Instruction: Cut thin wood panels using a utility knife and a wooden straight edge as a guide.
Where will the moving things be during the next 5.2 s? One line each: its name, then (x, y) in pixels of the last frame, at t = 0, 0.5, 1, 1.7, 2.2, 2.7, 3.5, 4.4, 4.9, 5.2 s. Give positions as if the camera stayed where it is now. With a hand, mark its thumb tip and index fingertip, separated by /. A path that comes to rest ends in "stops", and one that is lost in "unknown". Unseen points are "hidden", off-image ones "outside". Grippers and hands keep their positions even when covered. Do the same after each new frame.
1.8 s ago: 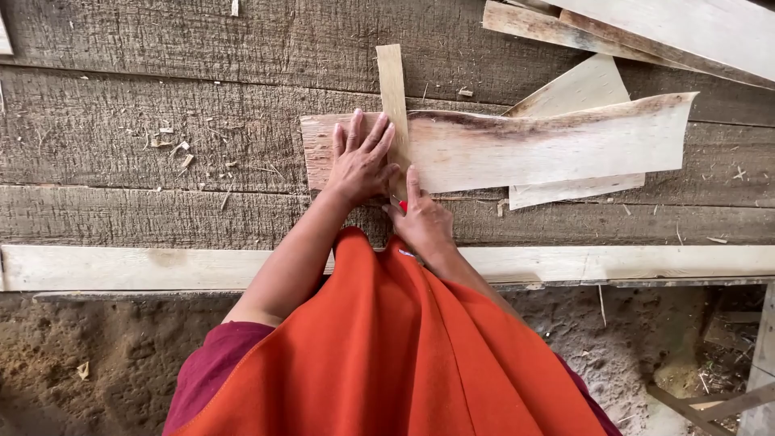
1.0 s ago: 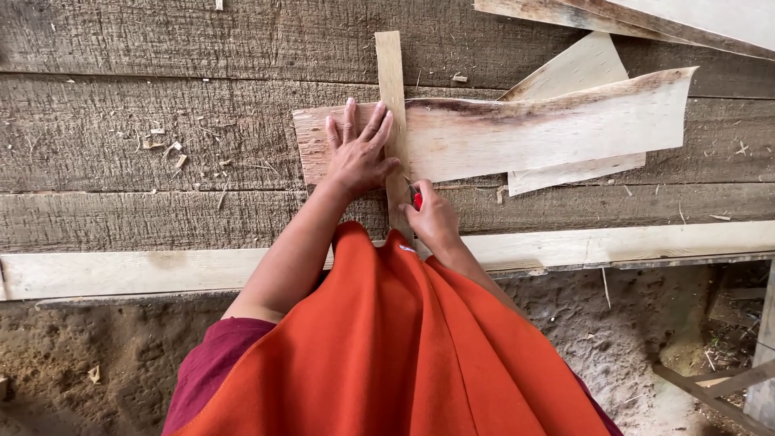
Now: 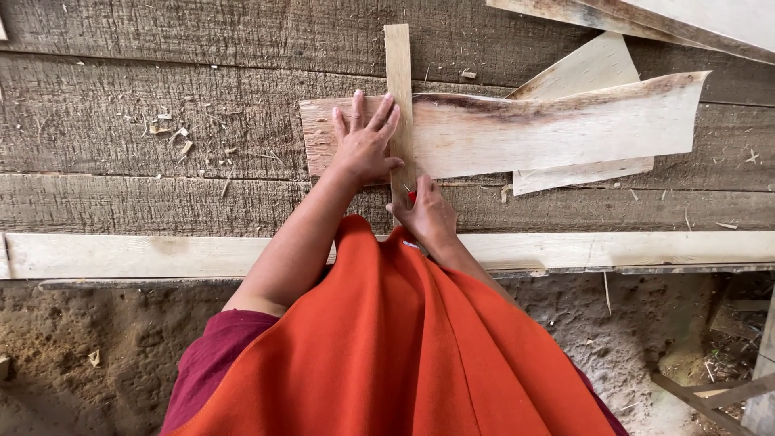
red utility knife: (413, 199) (450, 178) (439, 148) (432, 139) (439, 136) (430, 134) (415, 127) (452, 137) (421, 127) (419, 125)
left hand: (402, 167)/(398, 110) (406, 173)/(401, 114) (403, 178)/(400, 114) (397, 184)/(397, 119) (401, 183)/(397, 117) (401, 175)/(398, 117) (392, 157)/(399, 126) (406, 164)/(401, 112) (404, 176)/(401, 111) (399, 174)/(399, 113)
right hand: (392, 208)/(416, 187) (429, 174)/(433, 168) (424, 142)/(433, 137) (418, 127)/(428, 126) (427, 124)/(434, 126) (420, 135)/(433, 132) (387, 150)/(413, 127) (442, 127)/(447, 125) (406, 130)/(422, 126) (404, 131)/(421, 126)

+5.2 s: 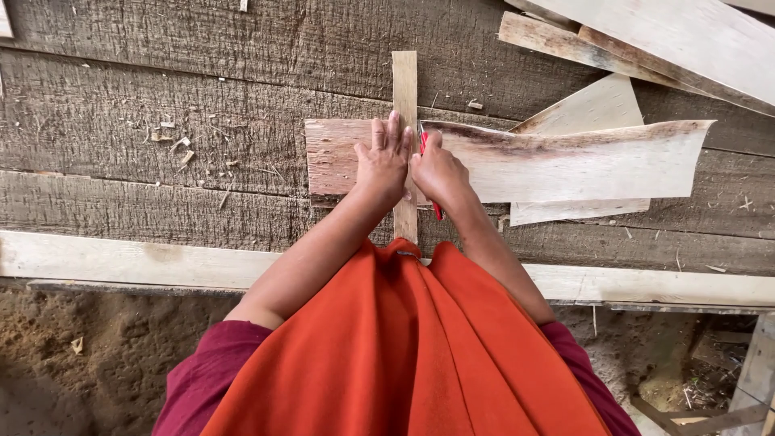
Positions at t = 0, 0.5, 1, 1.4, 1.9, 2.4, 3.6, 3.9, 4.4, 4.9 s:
red utility knife: (425, 153) (425, 199) (428, 231) (430, 152) (425, 160) (424, 206) (426, 150) (426, 177) (426, 226) (422, 197)
right hand: (410, 158)/(426, 153) (414, 213)/(428, 208) (420, 242)/(433, 235) (418, 158)/(433, 153) (413, 169)/(428, 163) (418, 220)/(431, 216) (411, 157)/(426, 152) (414, 192)/(429, 186) (420, 240)/(434, 234) (405, 219)/(428, 198)

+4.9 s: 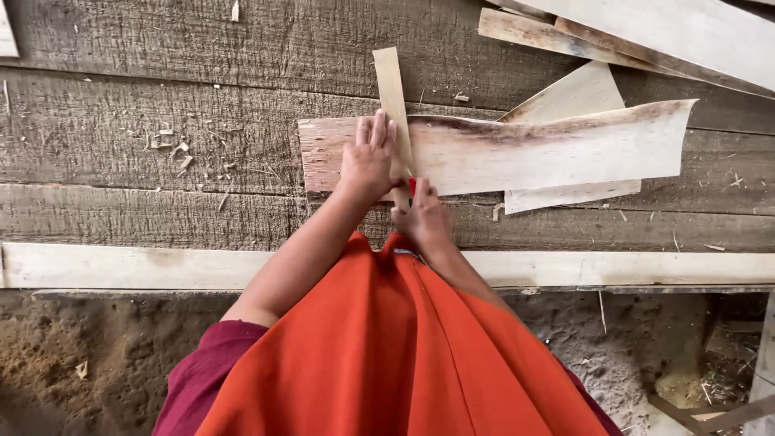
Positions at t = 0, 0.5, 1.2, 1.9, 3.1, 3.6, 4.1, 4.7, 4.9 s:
red utility knife: (413, 188) (418, 158) (415, 156) (411, 165) (409, 166) (413, 153) (450, 151) (367, 154) (380, 168)
wooden straight edge: (396, 143) (448, 123) (444, 127) (448, 127) (448, 127) (448, 127) (445, 131) (365, 125) (365, 123)
small pinkish wood veneer piece: (352, 155) (355, 159) (363, 153) (323, 152) (315, 139) (326, 115) (320, 122) (330, 128) (336, 128)
left hand: (403, 187)/(392, 127) (333, 162)/(320, 124) (362, 138)/(356, 138) (365, 183)/(366, 139) (373, 170)/(373, 164) (284, 149)/(270, 146) (287, 145)/(257, 120) (298, 152)/(283, 125) (353, 141)/(355, 115)
right hand: (397, 210)/(419, 189) (419, 174)/(420, 146) (415, 180)/(413, 141) (398, 165)/(408, 159) (391, 161)/(402, 162) (396, 163)/(412, 150) (434, 173)/(458, 150) (360, 169)/(376, 141) (366, 182)/(393, 154)

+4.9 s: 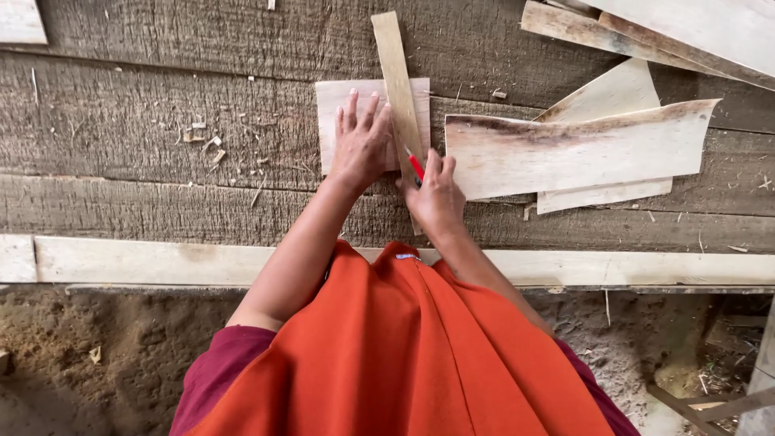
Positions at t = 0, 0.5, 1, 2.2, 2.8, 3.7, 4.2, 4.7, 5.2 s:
red utility knife: (417, 167) (412, 192) (416, 192) (414, 195) (414, 204) (416, 208) (416, 208) (418, 206) (443, 191)
small pinkish wood veneer piece: (373, 126) (377, 124) (375, 124) (374, 126) (373, 141) stops
left hand: (388, 139)/(391, 112) (412, 137)/(404, 91) (416, 139)/(409, 93) (416, 148)/(407, 89) (416, 156)/(406, 107) (416, 164)/(405, 104) (416, 164)/(406, 103) (421, 175)/(409, 102) (419, 175)/(408, 102)
right hand: (402, 181)/(430, 153) (396, 201)/(432, 168) (402, 198)/(434, 169) (401, 201)/(432, 171) (404, 212)/(434, 179) (404, 215)/(432, 183) (403, 215)/(431, 184) (405, 216)/(433, 184) (431, 202)/(442, 194)

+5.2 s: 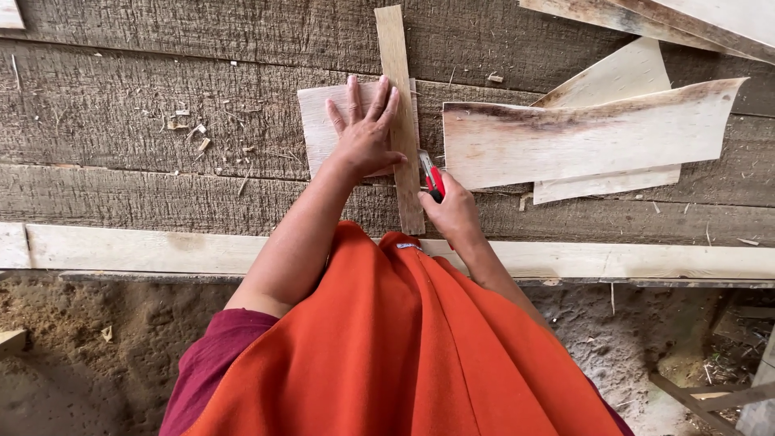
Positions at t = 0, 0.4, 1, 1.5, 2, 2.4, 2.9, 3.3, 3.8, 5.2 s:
red utility knife: (434, 180) (433, 178) (412, 150) (408, 141) (405, 143) (407, 144) (446, 150) (424, 159) (412, 163) (426, 123)
left hand: (408, 164)/(396, 87) (407, 164)/(396, 87) (410, 163)/(397, 88) (361, 159)/(380, 135) (348, 164)/(366, 161) (388, 159)/(389, 108) (398, 161)/(394, 104) (397, 164)/(393, 105) (347, 120)/(391, 101) (402, 169)/(399, 100)
right hand: (420, 193)/(432, 184) (418, 188)/(431, 182) (405, 169)/(405, 131) (398, 166)/(403, 120) (398, 167)/(402, 119) (397, 169)/(403, 121) (427, 156)/(439, 140) (410, 176)/(425, 156) (400, 180)/(418, 146) (406, 142)/(428, 126)

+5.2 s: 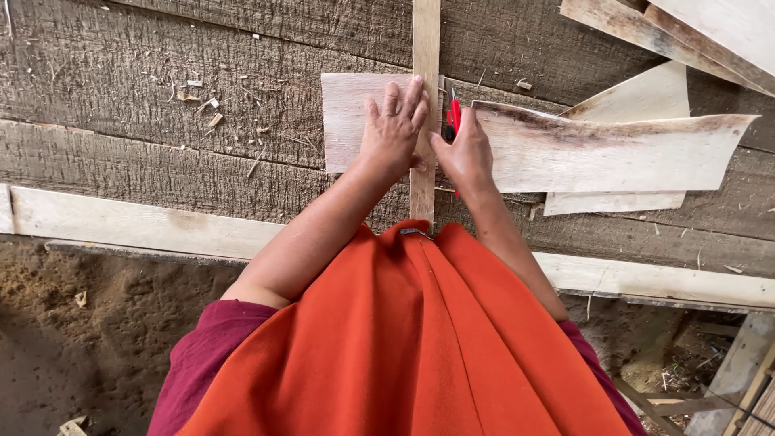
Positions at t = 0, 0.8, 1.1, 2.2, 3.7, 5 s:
red utility knife: (453, 122) (463, 125) (452, 111) (442, 123) (441, 193) (445, 111)
left hand: (421, 166)/(426, 94) (423, 169)/(426, 92) (422, 171)/(427, 91) (419, 160)/(427, 87) (438, 174)/(431, 86) (431, 146)/(426, 93)
right hand: (430, 139)/(454, 126) (450, 122)/(463, 115) (441, 122)/(466, 84) (433, 136)/(451, 106) (434, 221)/(446, 192) (434, 140)/(449, 111)

